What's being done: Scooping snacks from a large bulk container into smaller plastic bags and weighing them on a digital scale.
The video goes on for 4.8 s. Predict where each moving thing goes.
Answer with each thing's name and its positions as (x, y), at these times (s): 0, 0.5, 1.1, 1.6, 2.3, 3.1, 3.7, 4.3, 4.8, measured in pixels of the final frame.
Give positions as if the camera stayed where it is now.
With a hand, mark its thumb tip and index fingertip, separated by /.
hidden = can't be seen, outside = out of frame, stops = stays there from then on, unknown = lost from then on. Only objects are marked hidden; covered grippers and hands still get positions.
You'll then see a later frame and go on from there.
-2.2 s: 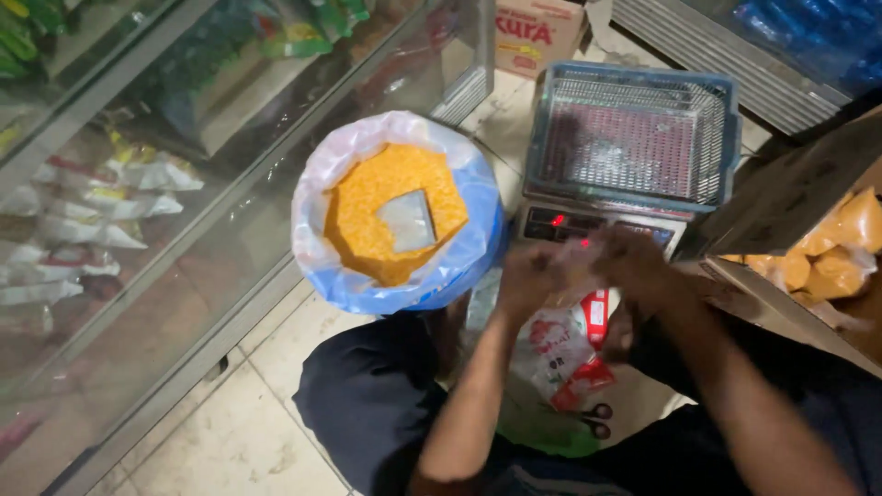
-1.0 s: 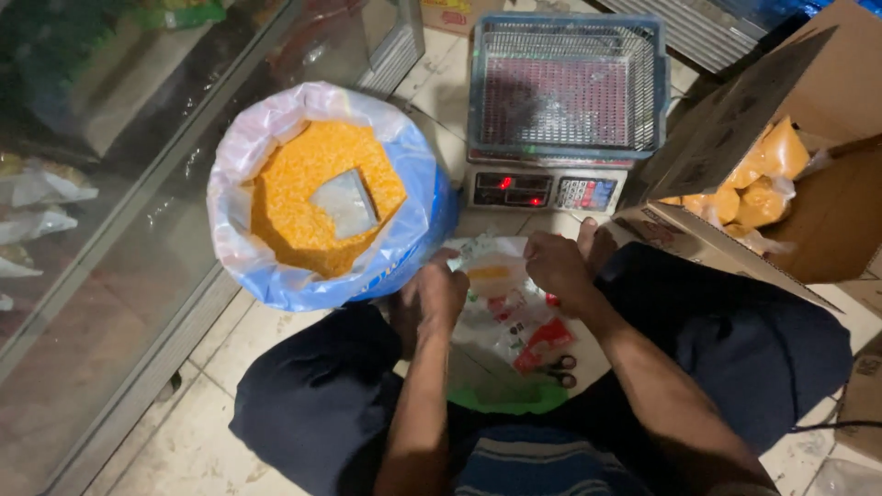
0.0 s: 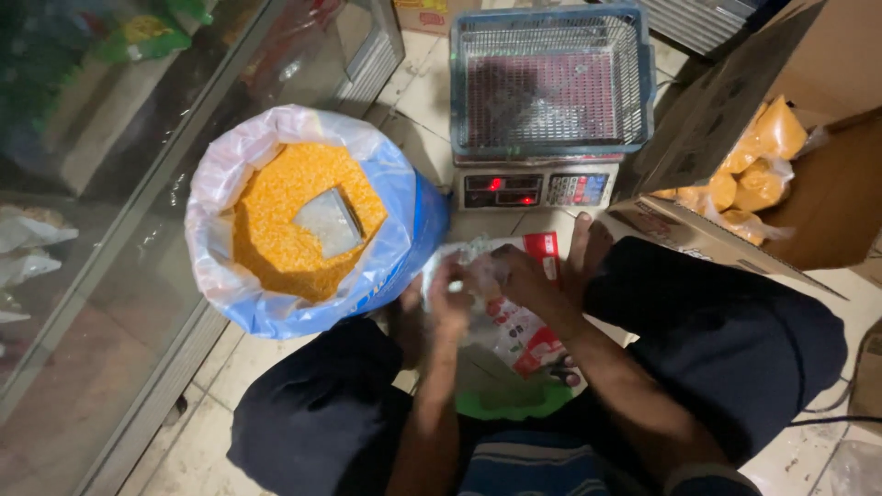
small plastic bag of orange crumbs: (478, 280) (488, 273) (491, 278) (500, 260) (493, 269) (521, 264) (528, 222) (470, 203) (452, 325)
left hand: (480, 274)/(470, 260) (506, 293)/(471, 247) (519, 287)/(512, 256) (517, 261)/(504, 243) (519, 258)/(504, 247) (527, 260)/(517, 253) (494, 192)/(502, 202) (409, 153)/(431, 157) (478, 296)/(464, 299)
right hand: (499, 260)/(493, 255) (501, 278)/(495, 268) (488, 273)/(486, 265) (508, 241)/(503, 237) (513, 293)/(513, 301) (545, 256)/(539, 255) (588, 203)/(532, 210) (535, 232)/(520, 213) (506, 269)/(490, 258)

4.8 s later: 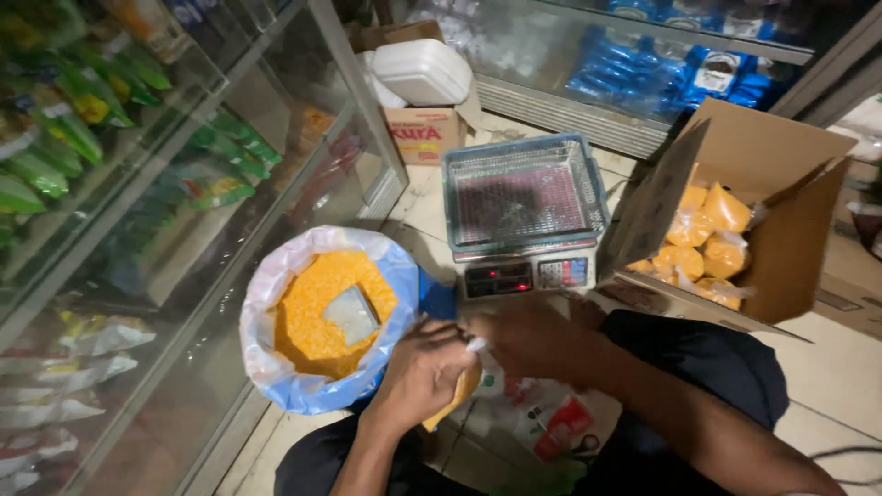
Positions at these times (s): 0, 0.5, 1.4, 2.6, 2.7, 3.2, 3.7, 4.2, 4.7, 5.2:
small plastic bag of orange crumbs: (456, 390) (451, 399) (481, 406) (476, 365) (477, 369) (470, 362) (478, 363) (486, 357) stops
left hand: (471, 359)/(462, 363) (452, 384)/(461, 373) (440, 339)/(448, 345) (471, 358)/(472, 351) (469, 367)/(468, 360) (470, 361)/(468, 356) (478, 365)/(476, 357) (480, 363)/(476, 358) (471, 361)/(476, 363) (489, 375)/(491, 372)
right hand: (497, 342)/(483, 334) (492, 364)/(484, 381) (487, 330)/(449, 328) (484, 352)/(475, 336) (485, 353)/(476, 338) (479, 358)/(482, 339) (480, 364)/(493, 344) (479, 380)/(483, 371) (490, 367)/(492, 360) (494, 366)/(497, 357)

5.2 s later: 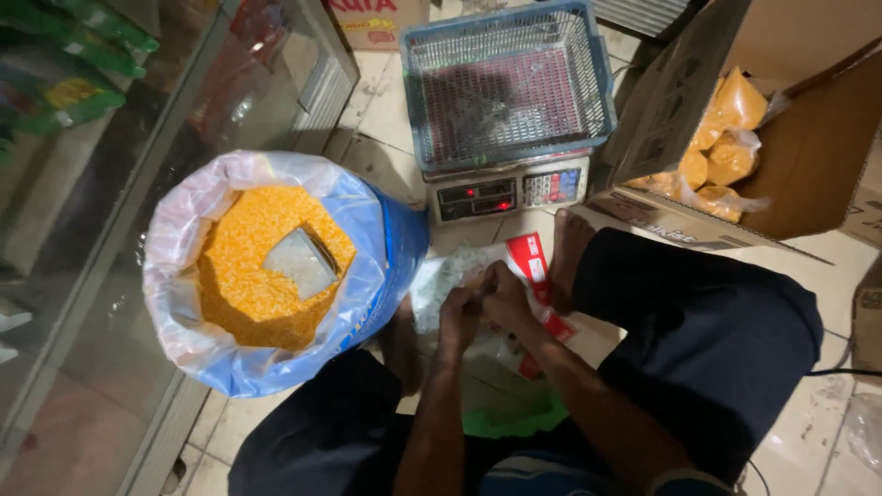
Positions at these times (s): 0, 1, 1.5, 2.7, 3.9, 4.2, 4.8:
small plastic bag of orange crumbs: (475, 285) (478, 280) (481, 281) (456, 294) (456, 308) (432, 290) (442, 190)
left hand: (477, 300)/(479, 297) (475, 299)/(479, 299) (469, 292)/(474, 296) (448, 303)/(438, 314) (448, 312)/(458, 314) (421, 284)/(439, 288) (460, 230)/(419, 157)
right hand: (482, 292)/(485, 282) (483, 306)/(481, 298) (479, 301)/(473, 294) (460, 314)/(458, 301) (446, 316)/(437, 280) (422, 294)/(426, 265) (478, 222)/(482, 128)

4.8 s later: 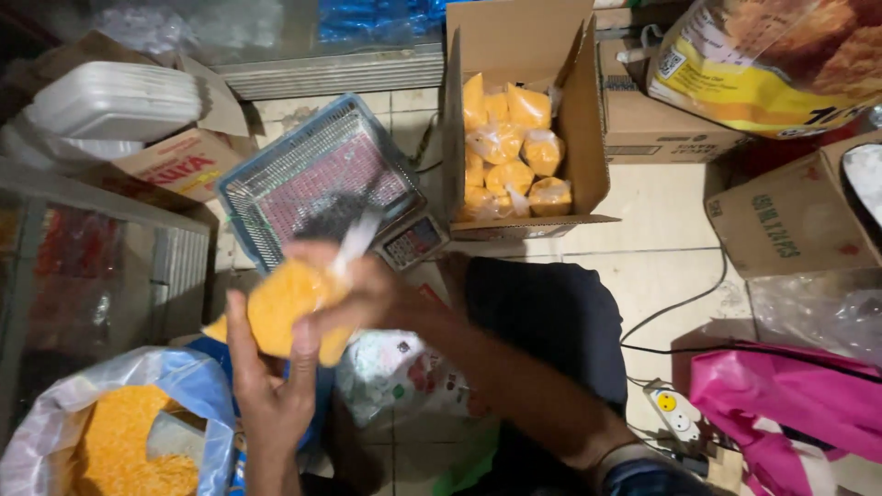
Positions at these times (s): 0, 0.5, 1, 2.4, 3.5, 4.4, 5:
small plastic bag of orange crumbs: (292, 309) (537, 113) (486, 116) hidden hidden hidden hidden
red and white printed packet of bags: (448, 386) (448, 386) (448, 386) (448, 386) (448, 386) (425, 376) (437, 381)
left hand: (309, 341)/(245, 297) (282, 415)/(246, 356) (97, 481)/(21, 451) (141, 474)/(110, 444) (184, 453)/(149, 421) (199, 454)/(167, 422) (315, 401)/(305, 398)
right hand: (318, 329)/(295, 248) (520, 110)/(538, 77) (501, 206)/(503, 193) (403, 257)/(403, 258) (430, 335)/(426, 335) (416, 354)/(425, 349) (429, 352)/(432, 352)

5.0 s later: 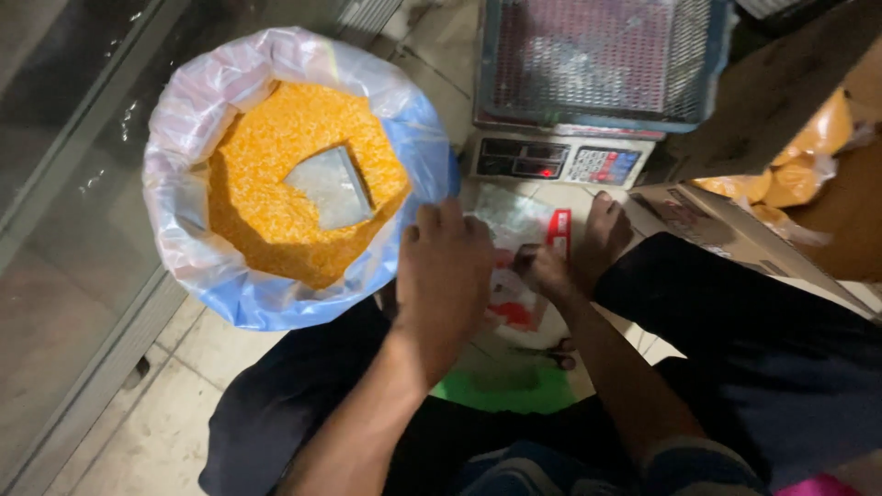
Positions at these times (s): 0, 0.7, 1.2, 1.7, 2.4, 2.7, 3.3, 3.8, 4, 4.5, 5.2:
red and white printed packet of bags: (511, 292) (506, 238) (488, 252) (493, 241) (462, 267) (460, 280) (444, 278) (460, 299) stops
empty clear plastic bag: hidden hidden hidden hidden (519, 232) (504, 234) (631, 175) (644, 49) outside (446, 35) outside
left hand: (478, 244)/(468, 233) (475, 260)/(467, 250) (479, 223)/(478, 214) (492, 246)/(468, 203) (537, 254)/(522, 219) (506, 262)/(495, 240) (490, 238)/(491, 242) (357, 133)/(456, 88) (425, 146)/(429, 63) (267, 13)/(342, 12) (324, 6)/(307, 26)
right hand: (517, 261)/(515, 262) (550, 220)/(551, 214) (520, 245)/(508, 220) (538, 238)/(538, 239) (532, 226)/(525, 222) (554, 213)/(552, 211) (668, 173)/(646, 172) outside outside outside (371, 39)/(391, 18)

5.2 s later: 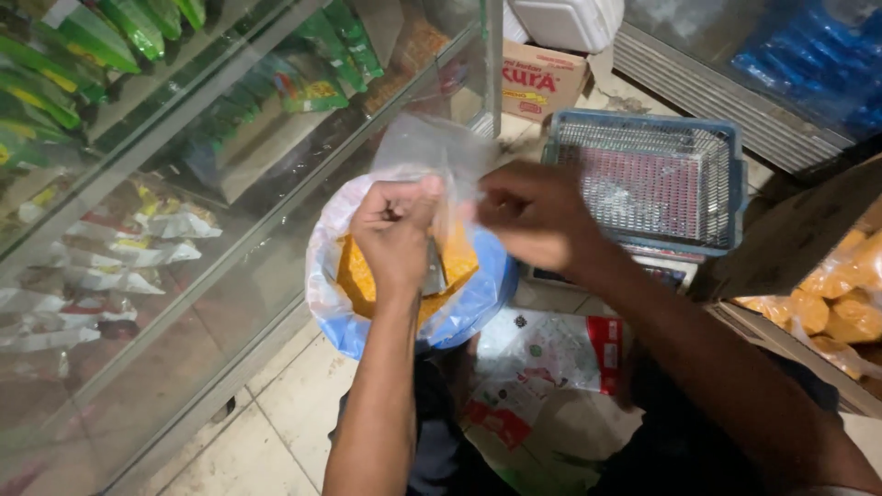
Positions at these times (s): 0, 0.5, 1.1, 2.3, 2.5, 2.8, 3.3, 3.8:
empty clear plastic bag: (434, 168) (460, 175) (422, 140) (433, 186) (409, 189) (393, 181) (404, 172) (403, 183)
left hand: (442, 186)/(431, 196) (444, 195)/(417, 201) (420, 182)/(422, 167) (376, 183)/(395, 185) (357, 183)/(383, 180) (364, 181)/(390, 211) (392, 203)/(356, 163) (364, 187)/(340, 163)
right hand: (469, 207)/(481, 196) (507, 175)/(495, 178) (503, 152)/(497, 142) (491, 172)/(472, 188) (435, 234)/(448, 166) (435, 218)/(431, 207) (453, 220)/(449, 226) (457, 226)/(448, 219)

